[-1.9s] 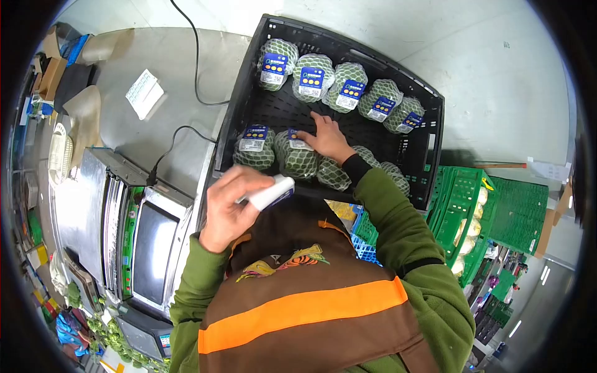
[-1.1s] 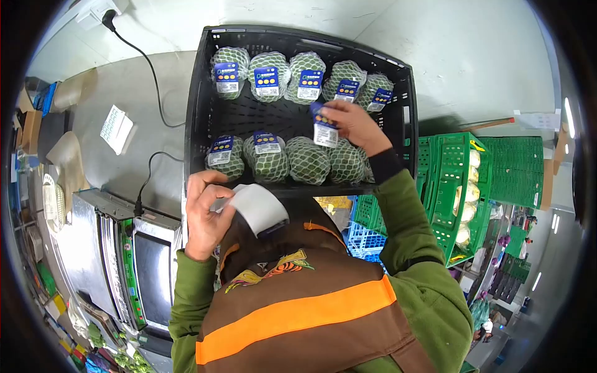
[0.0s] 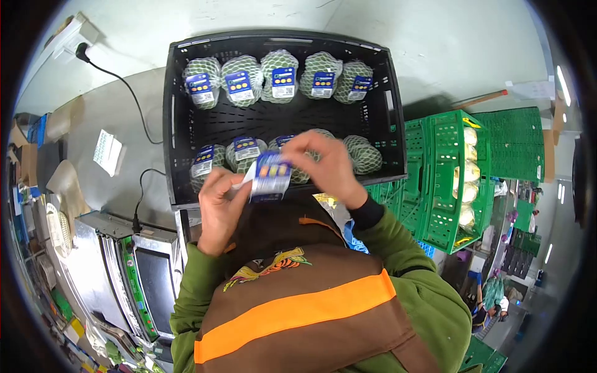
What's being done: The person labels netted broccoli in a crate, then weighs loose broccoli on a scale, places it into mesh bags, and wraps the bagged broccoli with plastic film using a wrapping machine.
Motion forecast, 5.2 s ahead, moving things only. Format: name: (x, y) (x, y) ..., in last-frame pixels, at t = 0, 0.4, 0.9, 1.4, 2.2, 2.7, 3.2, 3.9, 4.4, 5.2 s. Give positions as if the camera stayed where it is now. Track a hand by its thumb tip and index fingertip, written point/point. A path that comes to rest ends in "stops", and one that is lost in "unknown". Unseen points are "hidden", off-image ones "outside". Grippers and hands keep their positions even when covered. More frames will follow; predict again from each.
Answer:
white backing strip with blue labels: (261, 185) (245, 188) (260, 194) (265, 190) (260, 198) (233, 213) (213, 262) (193, 228) (187, 232) (183, 224)
blue product label: (271, 174) (333, 130) (324, 140) stops
blue product label: hidden hidden hidden (285, 183) (365, 143) hidden hidden hidden hidden hidden
left hand: (249, 188)/(246, 180) (232, 188)/(232, 178) (252, 194)/(248, 185) (260, 178)/(255, 180) (226, 203)/(216, 199) (206, 219)/(203, 204) (205, 256)/(210, 259) (181, 230)/(190, 230) (199, 243)/(195, 249) (101, 156)/(95, 164)
right hand: (288, 159)/(290, 150) (333, 124)/(333, 114) (324, 135)/(328, 111) (299, 176)/(295, 161) (363, 142)/(367, 136) (284, 169)/(272, 145) (203, 260)/(193, 255) (180, 225)/(178, 220) (187, 237)/(180, 222) (148, 216)/(146, 204)

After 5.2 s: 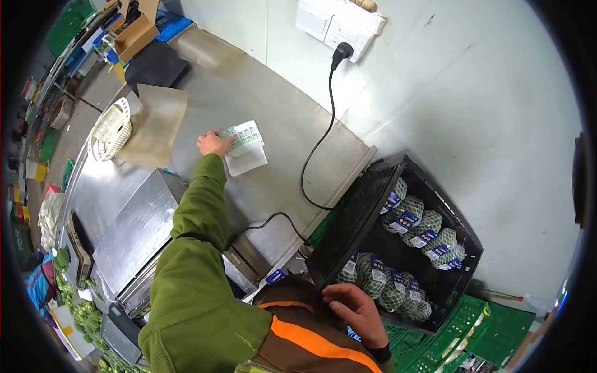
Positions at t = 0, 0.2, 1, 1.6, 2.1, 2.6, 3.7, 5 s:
sheet of green QR stickers: (243, 146) (245, 145) (407, 286) (423, 305) (417, 281) (422, 281) (418, 286) (406, 266)
left hand: (232, 140)/(216, 137) (233, 135)/(220, 132) (425, 264)/(426, 263) (444, 277)/(434, 283) (432, 250)/(425, 258) (435, 250)/(428, 260) (432, 251)/(423, 263) (408, 251)/(418, 233)
right hand: (333, 305)/(329, 291) (325, 297)/(322, 283) (434, 287)/(449, 265) (446, 297)/(452, 295) (463, 270)/(460, 271) (461, 260)/(458, 262) (447, 245)/(454, 254) (428, 266)/(433, 256)

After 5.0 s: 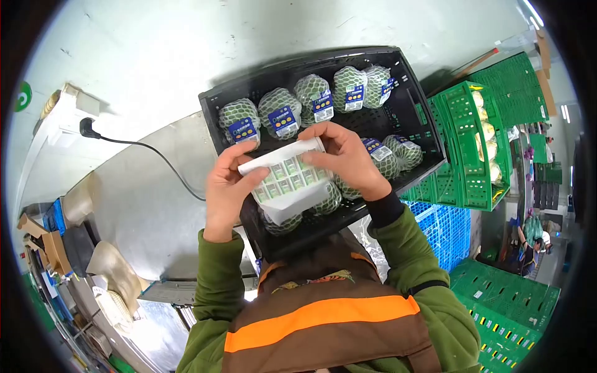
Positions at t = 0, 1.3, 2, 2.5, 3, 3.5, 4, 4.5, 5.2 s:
sheet of green QR stickers: (287, 179) (248, 214) (201, 214) (200, 215) (201, 218) (195, 223) (200, 222) (199, 224) (230, 233)
left hand: (264, 172)/(255, 145) (233, 179)/(239, 184) (172, 197)/(181, 198) (170, 200)/(179, 202) (169, 204)/(179, 205) (166, 209)/(175, 211) (169, 208)/(178, 211) (167, 209)/(177, 211) (201, 209)/(209, 210)
right hand: (305, 156)/(303, 139) (270, 191)/(268, 183) (274, 116)/(279, 117) (249, 129)/(261, 121) (232, 130)/(247, 115) (260, 183)/(264, 170) (260, 188)/(263, 179) (263, 186)/(260, 177) (272, 165)/(274, 159)

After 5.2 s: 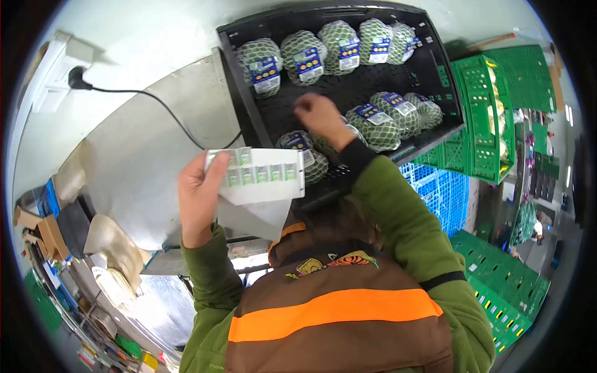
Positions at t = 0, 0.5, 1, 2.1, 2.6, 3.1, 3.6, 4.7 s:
sheet of green QR stickers: (258, 184) (285, 174) (284, 175) (263, 194) (261, 191) (262, 195) (264, 194) (293, 179)
left hand: (222, 155)/(231, 157) (261, 135)/(258, 144) (266, 121)/(268, 131) (236, 141)/(245, 163) (230, 139)/(238, 160) (230, 141)/(238, 164) (234, 142)/(237, 168) (257, 121)/(265, 147)
right hand: (295, 110)/(297, 105) (287, 146)/(282, 125) (291, 136)/(290, 128) (323, 106)/(329, 110) (320, 118)/(333, 109) (360, 95)/(366, 95) (360, 105)/(370, 95) (390, 80)/(394, 70)

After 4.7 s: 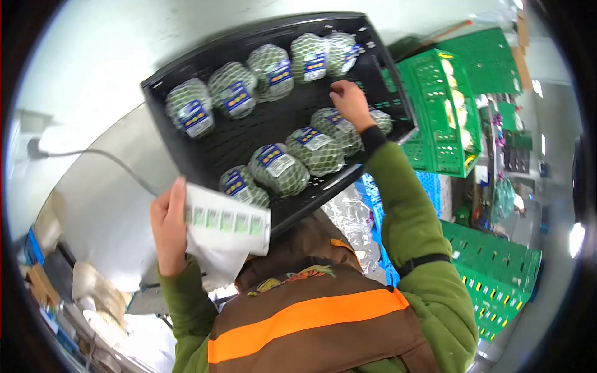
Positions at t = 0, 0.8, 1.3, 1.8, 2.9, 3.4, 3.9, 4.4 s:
sheet of green QR stickers: (226, 227) (234, 216) (236, 206) (149, 247) (156, 229) (158, 241) (158, 241) hidden
left hand: (180, 181)/(192, 204) (207, 200)/(203, 190) (204, 187)/(203, 182) (122, 256)/(127, 249) (137, 262)/(142, 258) (245, 299)/(243, 293) (288, 343)/(286, 340) (313, 353)/(311, 350)
right hand: (328, 97)/(332, 85) (261, 195)/(262, 189) (292, 173)/(293, 165) (362, 93)/(369, 102) (324, 107)/(319, 103) (276, 252)/(259, 241) (276, 243)/(262, 244) (263, 296)/(253, 292)

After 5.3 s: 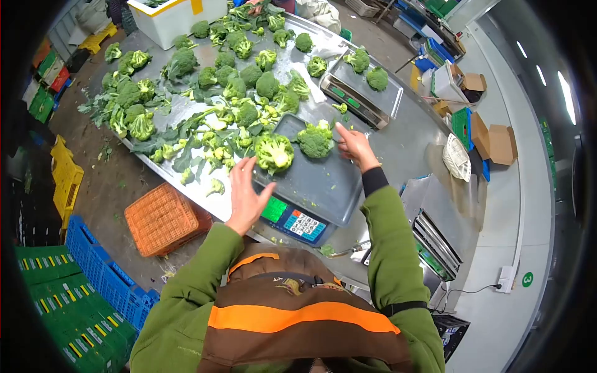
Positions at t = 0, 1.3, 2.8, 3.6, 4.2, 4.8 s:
loose broccoli head: (273, 153) (289, 142) (302, 161) stops
loose broccoli head: (315, 140) (342, 164) (332, 167) stops
white foam mesh sleeve: (309, 82) (309, 82) (327, 139) (320, 134) (372, 197) (316, 164)
left hand: (272, 185)/(255, 159) (291, 143)/(287, 130) (329, 129)/(333, 111) (334, 147)/(337, 136) (387, 219)/(389, 210) (290, 137)/(287, 142)
right hand: (337, 125)/(339, 136) (341, 168)/(354, 162) (341, 118)/(341, 113) (333, 147)/(330, 139) (362, 212)/(370, 198) (350, 155)/(352, 164)

